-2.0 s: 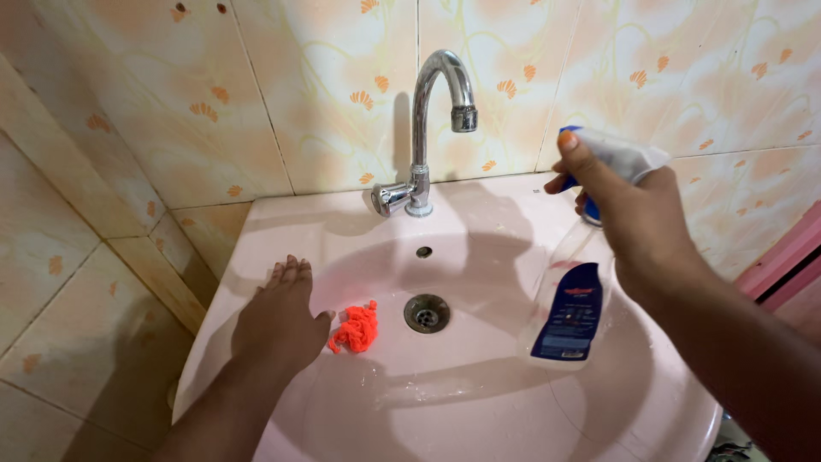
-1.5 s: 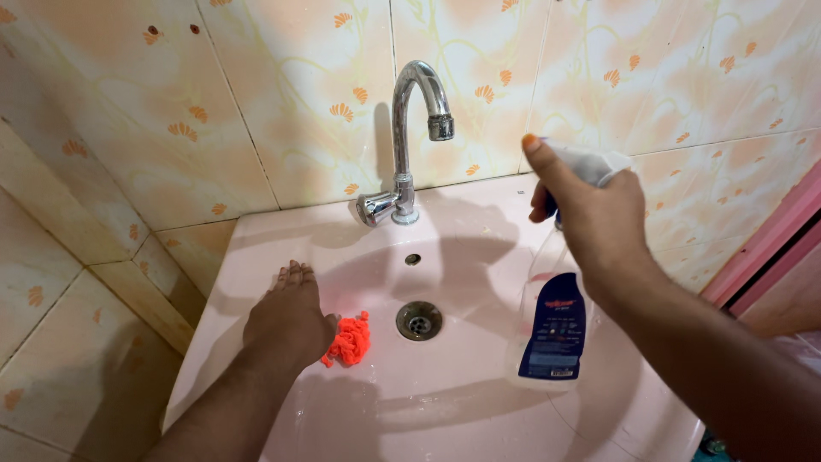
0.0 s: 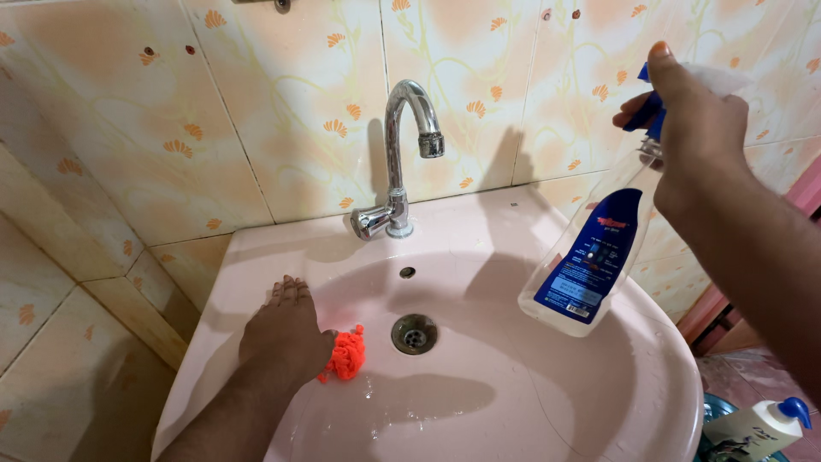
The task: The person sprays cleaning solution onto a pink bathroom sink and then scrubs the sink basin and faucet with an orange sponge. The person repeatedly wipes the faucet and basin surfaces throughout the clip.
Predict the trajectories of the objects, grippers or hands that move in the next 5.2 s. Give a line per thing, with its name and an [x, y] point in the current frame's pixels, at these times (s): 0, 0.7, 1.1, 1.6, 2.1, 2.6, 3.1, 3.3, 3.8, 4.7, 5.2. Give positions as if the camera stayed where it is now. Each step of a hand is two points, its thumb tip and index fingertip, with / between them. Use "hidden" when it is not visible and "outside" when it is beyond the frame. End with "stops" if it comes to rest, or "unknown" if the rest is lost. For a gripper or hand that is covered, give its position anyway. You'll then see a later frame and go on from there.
clear spray bottle with blue label: [616, 208] [622, 214] [622, 180] [617, 226] [607, 239] [616, 168] [611, 161] [606, 198] [564, 258] [457, 197] [356, 165]
left hand: [328, 333]/[297, 281] [328, 337]/[297, 285] [327, 334]/[298, 283] [329, 335]/[299, 283] [332, 334]/[300, 281] [331, 334]/[297, 279] [330, 334]/[298, 282] [331, 336]/[298, 281] [328, 335]/[294, 282] [311, 350]/[281, 296] [299, 355]/[271, 310]
right hand: [664, 55]/[673, 87] [660, 55]/[651, 85] [698, 14]/[676, 48] [697, 89]/[677, 114] [680, 132]/[666, 153] [718, 46]/[693, 76] [724, 67]/[701, 86] [689, 111]/[671, 125] [603, 121]/[598, 147] [385, 44]/[429, 121] [234, 10]/[314, 105]

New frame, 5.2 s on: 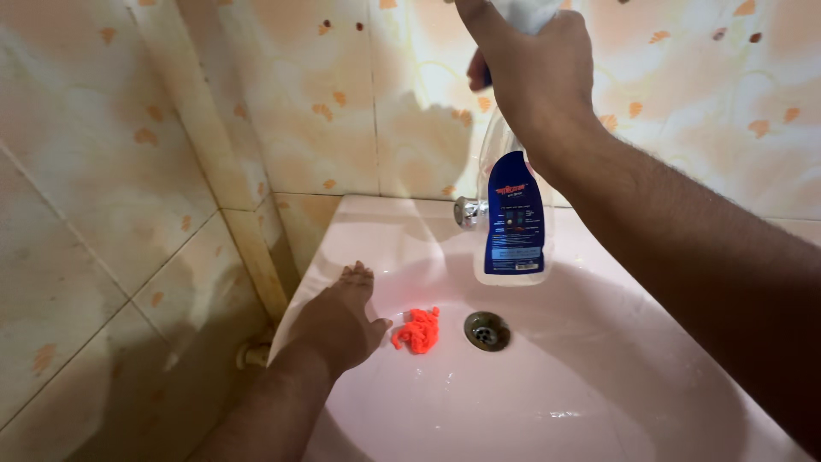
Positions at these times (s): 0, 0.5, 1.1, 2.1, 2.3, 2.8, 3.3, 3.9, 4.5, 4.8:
clear spray bottle with blue label: [513, 154] [463, 136] [459, 172] [505, 244] [517, 253] [517, 250] [523, 272] [547, 293] [544, 331] [535, 354]
left hand: [383, 320]/[366, 272] [378, 323]/[362, 270] [377, 322]/[364, 271] [376, 328]/[364, 273] [376, 325]/[366, 272] [377, 324]/[366, 272] [374, 325]/[364, 271] [374, 323]/[363, 270] [346, 323]/[331, 273] [329, 323]/[309, 280]
right hand: outside/[489, 90] outside/[399, 20] [355, 32]/[416, 114] [425, 123]/[462, 191] [442, 131]/[484, 200] [461, 121]/[488, 191] [454, 155]/[490, 223] [447, 195]/[478, 242] [437, 247]/[486, 285] [414, 276]/[446, 288]

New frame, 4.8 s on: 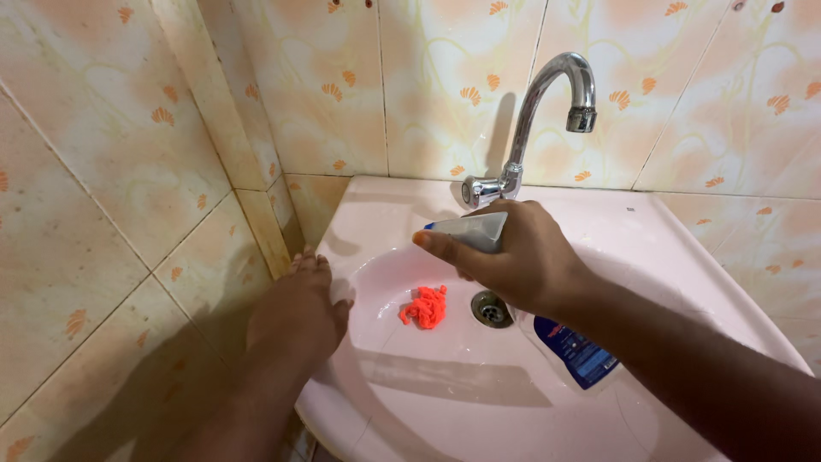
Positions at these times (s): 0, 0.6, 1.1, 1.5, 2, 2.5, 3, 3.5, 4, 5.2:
clear spray bottle with blue label: [549, 321] [543, 335] [604, 362] [655, 415] [723, 455] outside [739, 458] [717, 450] outside outside
left hand: [342, 300]/[321, 259] [316, 303]/[303, 277] [317, 329]/[292, 299] [316, 379]/[287, 342] [336, 410]/[298, 390] [326, 400]/[303, 377] [329, 390]/[289, 379] [328, 401]/[288, 397] [337, 424]/[257, 416] outside
right hand: [428, 247]/[459, 260] [422, 244]/[479, 286] [430, 281]/[499, 304] [450, 338]/[513, 342] [491, 396]/[577, 398] [499, 460]/[550, 397] [506, 409]/[524, 386] [499, 411]/[517, 376] [523, 457]/[644, 426] outside

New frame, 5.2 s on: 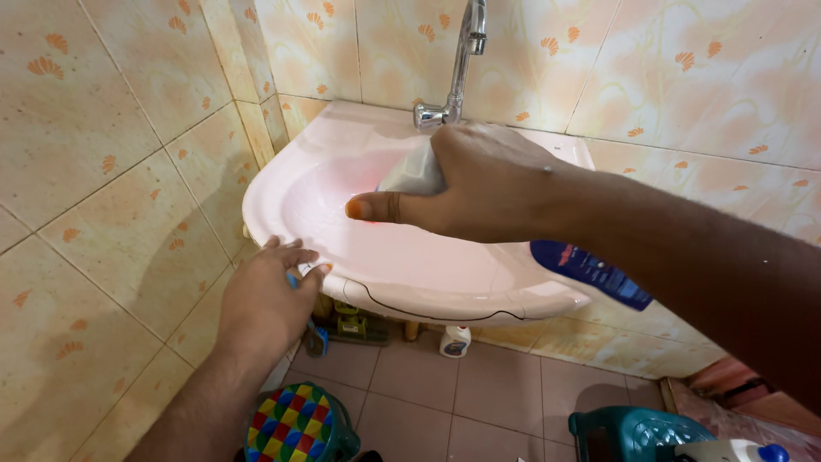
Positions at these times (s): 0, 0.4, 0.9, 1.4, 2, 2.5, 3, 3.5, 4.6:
clear spray bottle with blue label: [539, 249] [560, 277] [588, 298] [601, 308] [650, 342] [624, 350] [617, 356] [636, 365] [700, 392]
left hand: [322, 270]/[314, 259] [322, 278]/[312, 266] [303, 264]/[304, 251] [300, 263]/[307, 254] [318, 258]/[319, 258] [323, 261]/[325, 258] [327, 264]/[332, 263] [325, 266]/[329, 265] [405, 291]/[414, 291]
right hand: [352, 223]/[456, 216] [364, 205]/[455, 241] [411, 226]/[519, 270] [462, 236]/[537, 276] [493, 265]/[530, 280] [458, 272]/[508, 295] [454, 285]/[517, 294] [498, 287]/[539, 308] [531, 312]/[571, 328]

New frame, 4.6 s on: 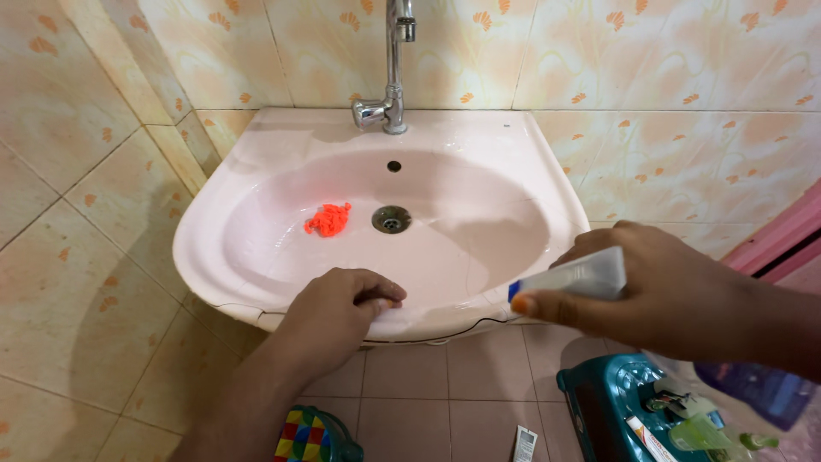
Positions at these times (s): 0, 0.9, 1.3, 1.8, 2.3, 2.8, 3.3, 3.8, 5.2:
clear spray bottle with blue label: [699, 364] [733, 371] [728, 367] [747, 372] [762, 359] [804, 353] [812, 360] [797, 344] [772, 315]
left hand: [387, 302]/[396, 299] [417, 301]/[416, 300] [417, 304]/[413, 299] [417, 309]/[411, 302] [426, 304]/[415, 299] [504, 298]/[490, 289] [549, 283]/[529, 255] [550, 280]/[527, 257] [555, 290]/[522, 281]
right hand: [522, 309]/[562, 313] [565, 307]/[578, 301] [579, 297]/[611, 308] [591, 297]/[622, 303] [615, 277]/[648, 296] [628, 262]/[668, 290] [644, 268]/[697, 308] [656, 255]/[719, 290] [658, 197]/[693, 254]

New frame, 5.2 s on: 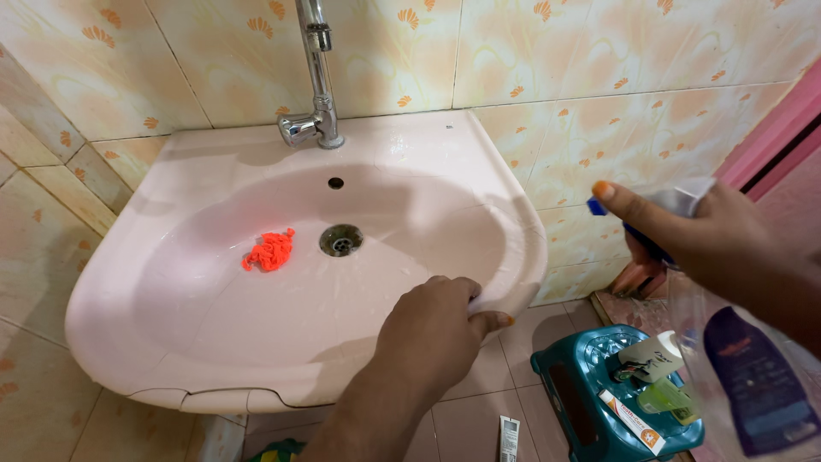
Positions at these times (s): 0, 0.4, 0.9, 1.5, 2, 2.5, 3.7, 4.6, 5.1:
clear spray bottle with blue label: [725, 321] [706, 300] [531, 290] [367, 252] [357, 210] [488, 201] [422, 144] [466, 210] [376, 198]
left hand: [509, 322]/[474, 311] [407, 330]/[389, 317] [246, 319]/[240, 314] [213, 305]/[214, 300] [205, 311]/[205, 304] [234, 307]/[235, 303] [268, 303]/[265, 299] [268, 331]/[269, 327] [279, 339]/[274, 330]
right hand: [599, 204]/[641, 260] [557, 193]/[617, 248] [380, 209]/[456, 255] [186, 184]/[301, 243] [175, 114]/[290, 177] [328, 130]/[423, 176] [362, 172]/[418, 144] [300, 258]/[377, 233] [314, 227]/[386, 206]

